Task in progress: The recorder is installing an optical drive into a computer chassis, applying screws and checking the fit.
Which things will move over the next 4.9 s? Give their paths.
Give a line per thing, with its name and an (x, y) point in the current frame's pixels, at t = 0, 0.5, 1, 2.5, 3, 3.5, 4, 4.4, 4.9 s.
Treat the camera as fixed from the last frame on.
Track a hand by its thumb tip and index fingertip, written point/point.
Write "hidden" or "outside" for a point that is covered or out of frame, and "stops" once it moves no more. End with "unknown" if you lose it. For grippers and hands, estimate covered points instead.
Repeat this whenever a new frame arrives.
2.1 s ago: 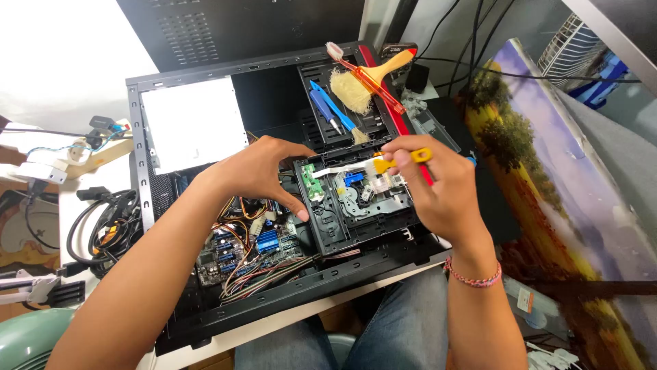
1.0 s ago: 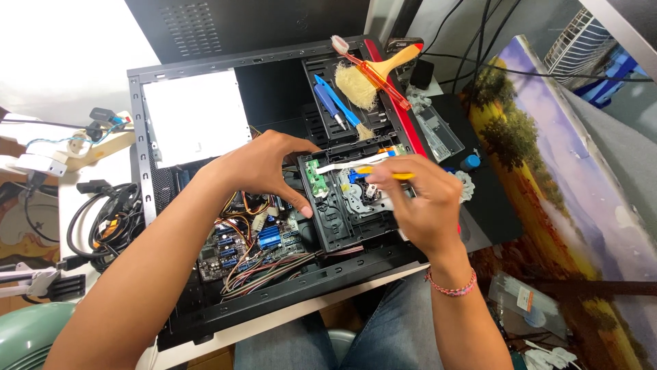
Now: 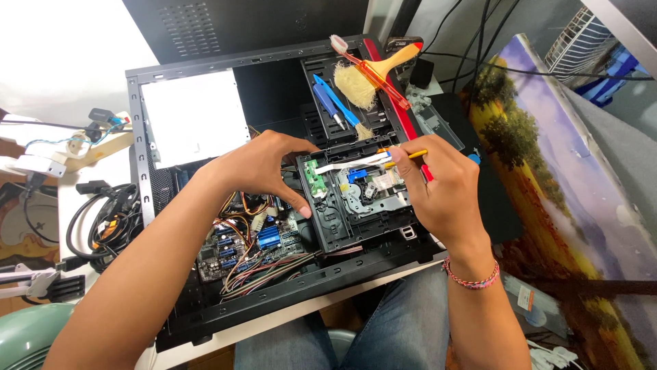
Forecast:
small yellow-handled brush: (400, 159) (394, 161) (402, 160) (422, 166) (417, 189) (416, 192) (408, 195) (427, 189) (428, 196)
right hand: (395, 150)/(402, 152) (384, 154)/(391, 153) (396, 149)/(400, 154) (433, 158)/(420, 159) (412, 180)/(411, 182) (408, 184)/(408, 184) (395, 189)/(399, 189) (425, 179)/(420, 190) (424, 183)/(421, 190)

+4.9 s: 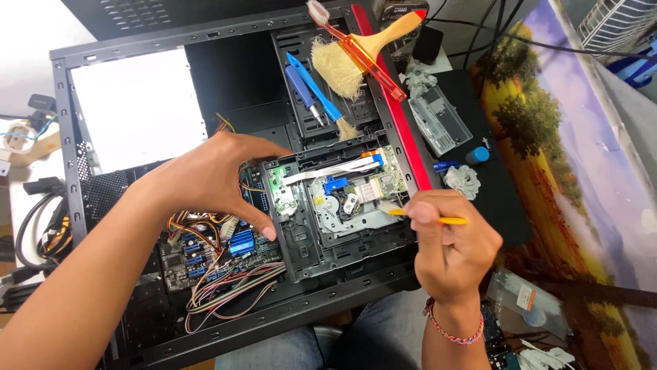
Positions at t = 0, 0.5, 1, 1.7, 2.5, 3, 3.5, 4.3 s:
small yellow-handled brush: (422, 216) (431, 218) (388, 224) (412, 208) (422, 218) (431, 220) (427, 224) (427, 232)
right hand: (418, 201)/(415, 207) (436, 202)/(425, 207) (381, 211)/(377, 213) (413, 186)/(409, 175) (426, 197)/(412, 189) (426, 200)/(419, 191) (411, 210)/(406, 197) (430, 222)/(423, 213)

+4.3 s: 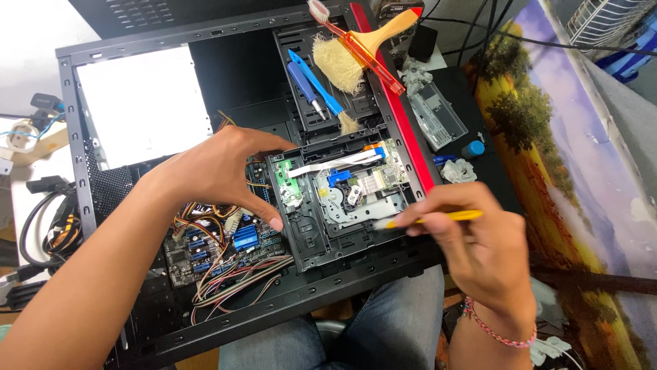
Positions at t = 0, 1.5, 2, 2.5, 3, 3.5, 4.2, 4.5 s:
small yellow-handled brush: (428, 219) (426, 221) (413, 211) (417, 214) (369, 235) (384, 225) (370, 237) (389, 228)
right hand: (432, 209)/(425, 201) (423, 205)/(419, 207) (406, 200)/(403, 201) (416, 202)/(410, 200) (363, 233)/(361, 229) (395, 215)/(381, 219) (363, 233)/(362, 234) (386, 217)/(382, 225)

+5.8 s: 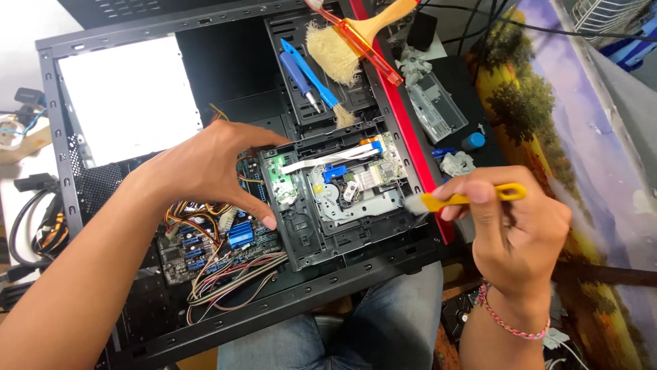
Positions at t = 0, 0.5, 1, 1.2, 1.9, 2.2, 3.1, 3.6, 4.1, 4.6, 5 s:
small yellow-handled brush: (464, 197) (446, 192) (467, 206) (453, 194) (469, 158) (436, 117) (373, 136) (357, 157) (340, 189) (353, 202) (372, 211)
right hand: (476, 176)/(462, 185) (439, 176)/(434, 180) (477, 174)/(459, 190) (454, 166)/(442, 181) (485, 150)/(479, 140) (437, 102)/(433, 105) (363, 137)/(364, 129) (353, 154)/(345, 150) (331, 186)/(326, 186) (353, 193)/(344, 203) (373, 200)/(358, 211)

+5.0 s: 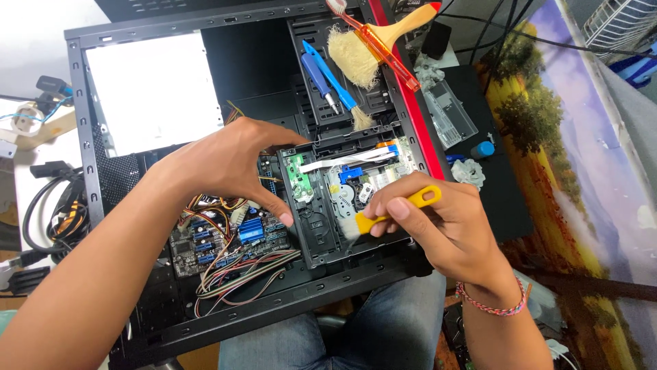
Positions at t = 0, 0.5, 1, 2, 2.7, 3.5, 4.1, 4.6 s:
small yellow-handled brush: (391, 211) (414, 198) (411, 198) (435, 198) (435, 208) (401, 175) (436, 166) (393, 178)
right hand: (393, 199)/(377, 210) (404, 188)/(401, 194) (398, 192)/(403, 196) (422, 186)/(427, 191) (425, 199)/(431, 201) (388, 168)/(397, 166) (425, 153)/(431, 161) (379, 171)/(386, 170)

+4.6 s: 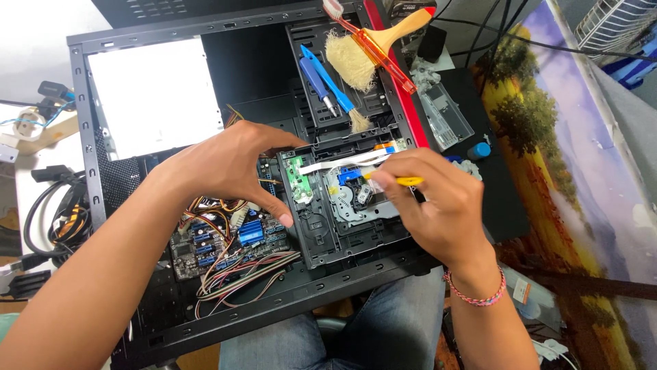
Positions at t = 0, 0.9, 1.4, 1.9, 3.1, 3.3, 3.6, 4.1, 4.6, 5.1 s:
small yellow-handled brush: (390, 179) (383, 183) (388, 178) (390, 178) (430, 138) (442, 142) (465, 170) (499, 216) (465, 133) (417, 123)
left hand: (282, 234)/(297, 144) (283, 234)/(296, 145) (283, 232)/(297, 146) (285, 233)/(297, 146) (284, 231)/(296, 142) (286, 232)/(296, 144) (286, 229)/(297, 148) (289, 230)/(298, 147) (292, 227)/(305, 125) (303, 176)/(306, 120)
right hand: (376, 172)/(383, 171) (372, 177)/(374, 178) (375, 171)/(383, 170) (375, 172)/(379, 171) (429, 127)/(426, 127) (441, 132)/(435, 134) (469, 148)/(459, 161) (511, 187)/(490, 204) (479, 129)/(472, 119) (434, 138)/(437, 131)

